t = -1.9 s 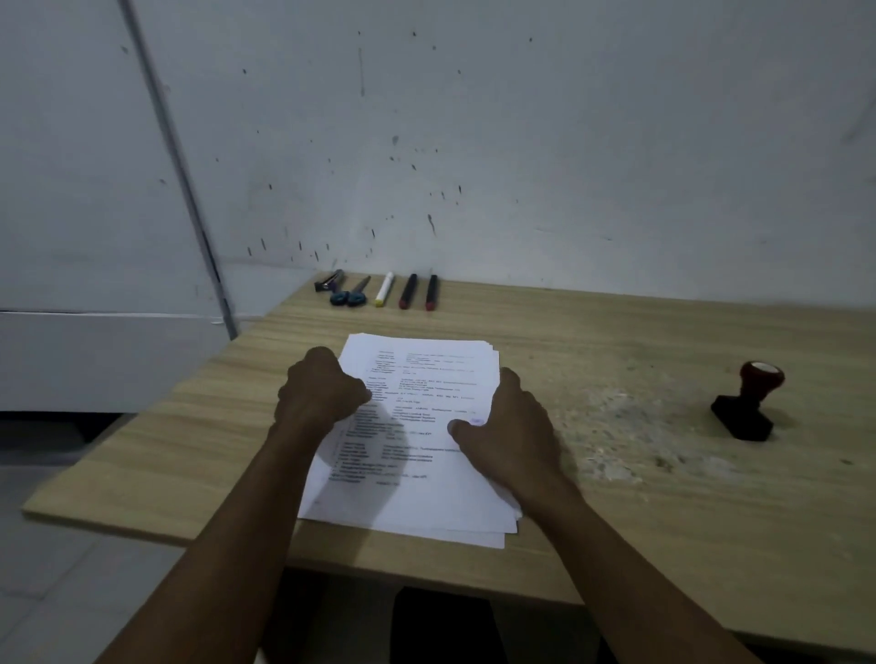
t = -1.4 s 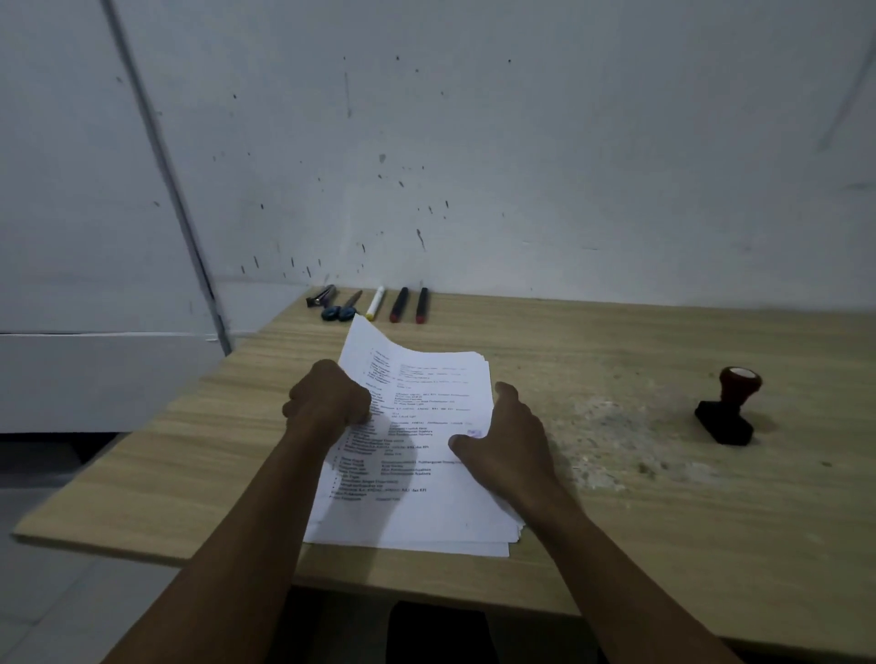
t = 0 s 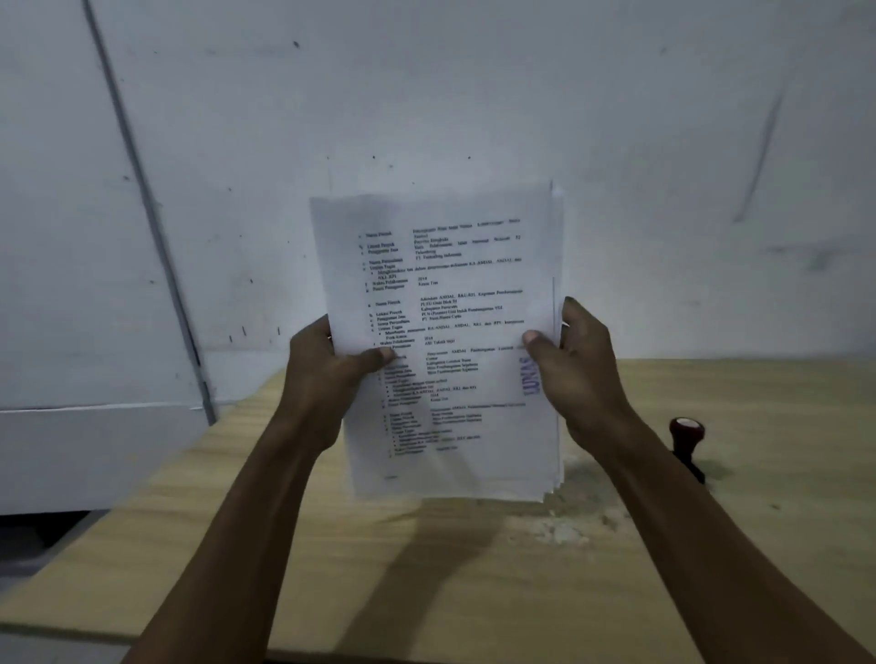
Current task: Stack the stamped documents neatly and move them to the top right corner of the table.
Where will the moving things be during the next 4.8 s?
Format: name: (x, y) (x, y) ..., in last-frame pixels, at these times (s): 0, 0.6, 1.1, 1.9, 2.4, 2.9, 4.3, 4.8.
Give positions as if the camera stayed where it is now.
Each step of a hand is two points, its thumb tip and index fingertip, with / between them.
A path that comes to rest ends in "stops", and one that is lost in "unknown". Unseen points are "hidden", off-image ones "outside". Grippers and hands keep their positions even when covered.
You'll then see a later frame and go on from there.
stack of white printed documents: (445, 345) (467, 385) (462, 388) (469, 383) (517, 366) (690, 337) (840, 400) (835, 399)
left hand: (395, 357)/(386, 322) (411, 365)/(406, 330) (417, 436)/(423, 400) (430, 426)/(426, 397) (480, 395)/(457, 356) (613, 325)/(619, 326) (793, 386)/(785, 382) (790, 385)/(780, 379)
right hand: (529, 332)/(521, 317) (525, 362)/(536, 338) (515, 418)/(514, 397) (532, 423)/(523, 394) (580, 388)/(595, 358) (768, 339)/(765, 328) outside outside

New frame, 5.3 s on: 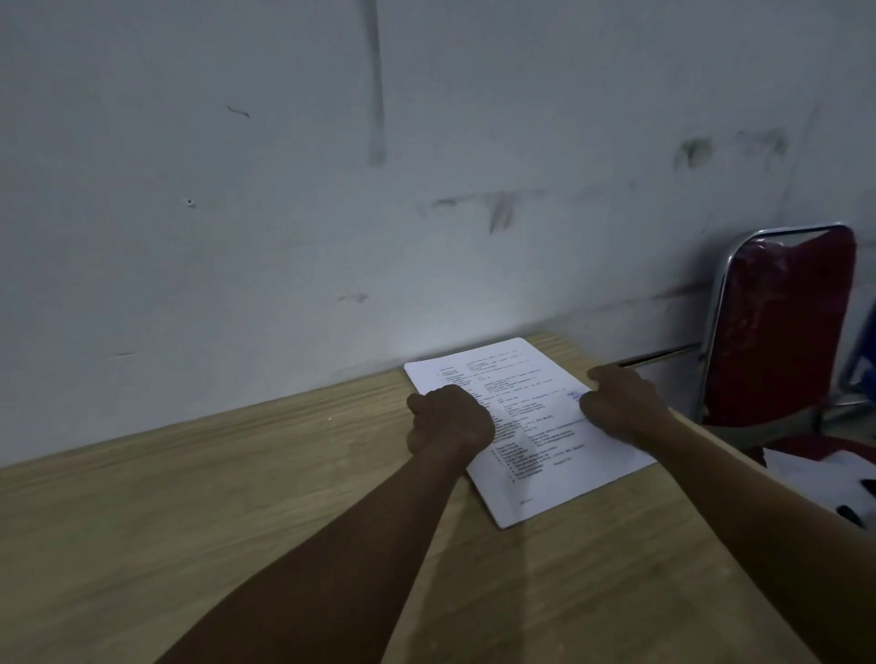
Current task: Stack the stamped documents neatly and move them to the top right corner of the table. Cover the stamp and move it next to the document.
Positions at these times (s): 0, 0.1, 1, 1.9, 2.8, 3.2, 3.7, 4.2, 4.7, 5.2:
rubber stamp with red handle: outside outside outside outside outside outside outside (373, 481) (394, 381) (404, 367)
left hand: (472, 414)/(452, 402) (472, 412)/(452, 400) (38, 530)/(73, 467) outside outside outside outside (194, 616)/(203, 540) (232, 479)/(237, 446) (233, 465)/(238, 435)
right hand: (581, 396)/(591, 381) (579, 398)/(590, 377) outside/(221, 612) outside outside outside outside (321, 524)/(367, 498) (369, 396)/(394, 396) (379, 384)/(400, 385)

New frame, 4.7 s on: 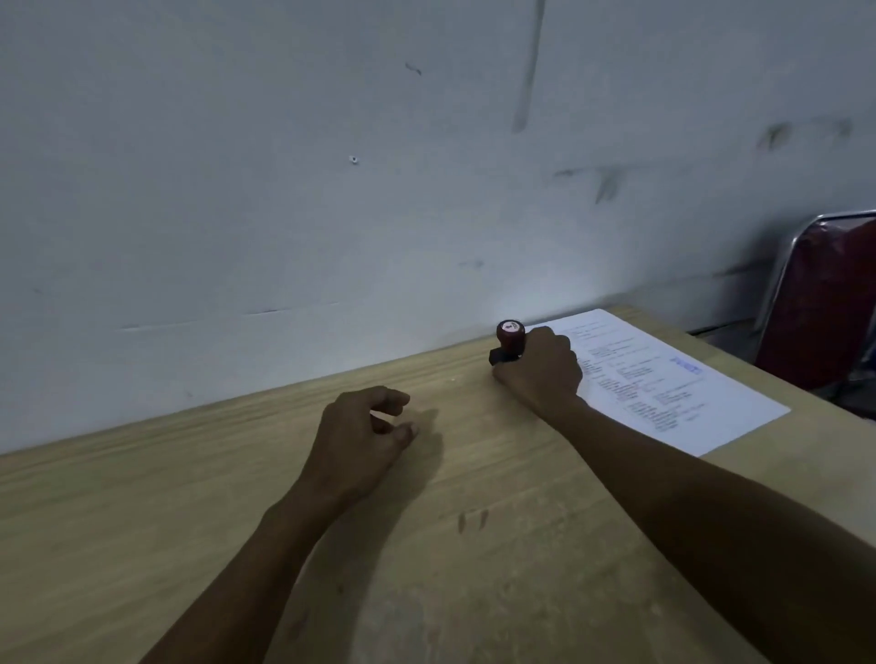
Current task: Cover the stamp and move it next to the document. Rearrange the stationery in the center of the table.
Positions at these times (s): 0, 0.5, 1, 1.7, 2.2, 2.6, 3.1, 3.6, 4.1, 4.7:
black marker with red end: outside outside outside outside outside outside outside outside outside (416, 632)
black marker with red end: outside outside outside outside outside outside outside outside outside (482, 624)
left hand: (416, 424)/(410, 396) (405, 414)/(400, 387) (399, 420)/(394, 389) (177, 554)/(166, 505) outside outside outside outside outside outside
right hand: (499, 356)/(518, 357) (497, 346)/(513, 347) (491, 366)/(520, 347) (291, 537)/(294, 527) outside outside outside outside outside outside

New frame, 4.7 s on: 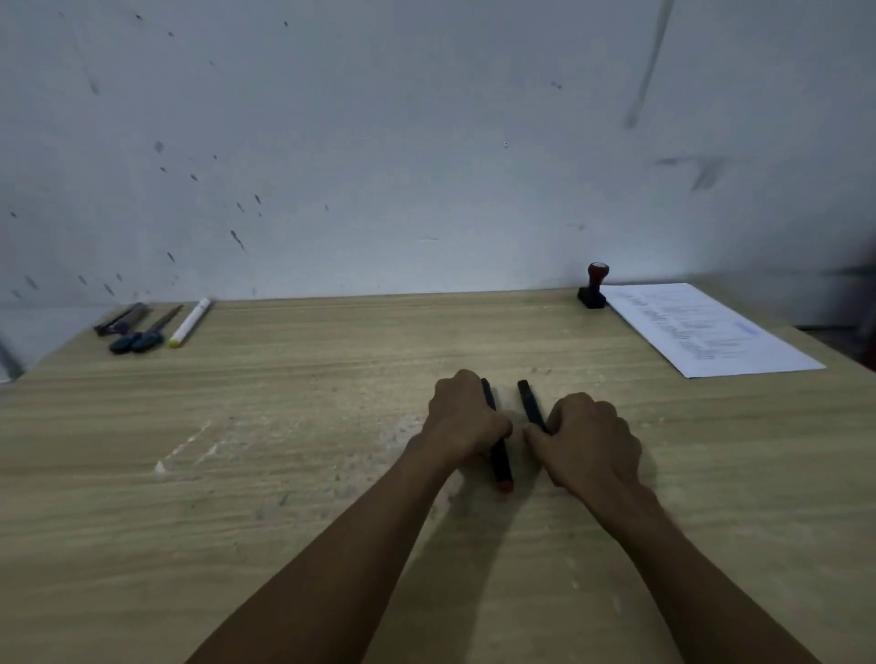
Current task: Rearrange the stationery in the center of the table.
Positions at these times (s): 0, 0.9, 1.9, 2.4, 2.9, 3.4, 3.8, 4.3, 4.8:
black marker with red end: (495, 435) (500, 437) (509, 433) stops
white marker with yellow end: (190, 322) (190, 322) (190, 322) (190, 322) (188, 323) (213, 335) (285, 349) (423, 418) (449, 433)
scissors with blue-black handles: (146, 334) (146, 334) (146, 334) (146, 334) (155, 323) (170, 341) (193, 353) (335, 423) (393, 452)
left hand: (508, 428)/(485, 411) (518, 424)/(487, 413) (385, 371)/(371, 368) (159, 361)/(163, 367) (149, 318)/(139, 323) (175, 320)/(148, 317) (190, 342)/(179, 338) (323, 398)/(314, 409) (374, 447)/(371, 429)
right hand: (529, 422)/(552, 427) (526, 419)/(549, 433) (397, 389)/(420, 385) (227, 380)/(238, 378) (182, 329)/(185, 324) (201, 331)/(200, 319) (268, 347)/(277, 346) (404, 414)/(414, 419) (431, 435)/(441, 434)

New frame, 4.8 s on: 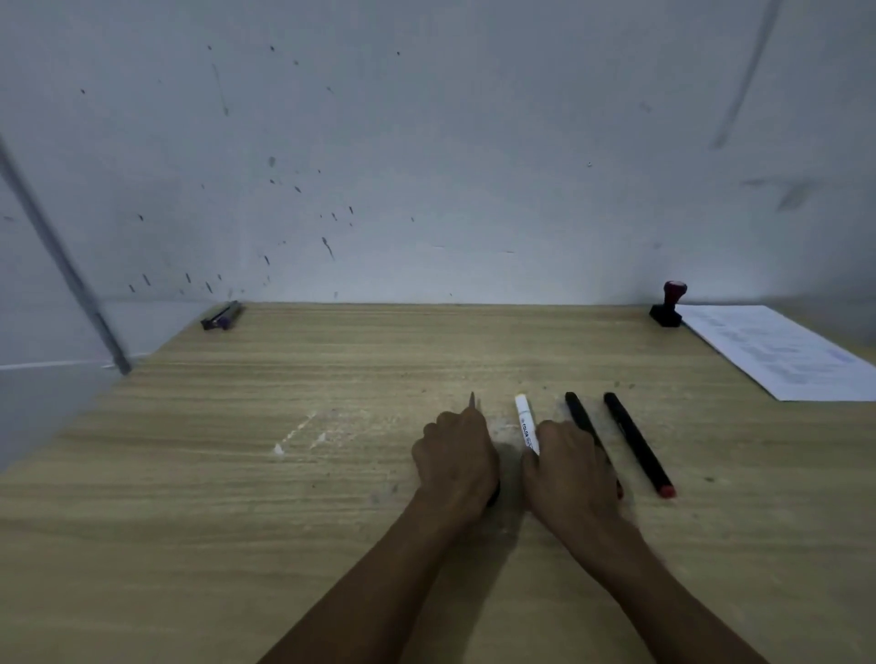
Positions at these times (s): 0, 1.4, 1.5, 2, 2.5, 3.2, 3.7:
white marker with yellow end: (531, 438) (554, 444) (554, 444) (554, 444) (554, 444) (554, 444) hidden
small purple metal stapler: (222, 316) (222, 316) (222, 316) (222, 310) (229, 314) (356, 418) (412, 445)
left hand: (472, 444)/(466, 427) (335, 373)/(320, 366) (300, 368)/(286, 359) (222, 323)/(207, 314) (243, 314)/(226, 326) (366, 431)/(362, 442) (421, 457)/(401, 458)
right hand: (529, 437)/(536, 437) (363, 403)/(381, 376) (337, 398)/(354, 374) (282, 360)/(298, 346) (300, 355)/(317, 339) (381, 389)/(393, 384) (474, 427)/(482, 426)

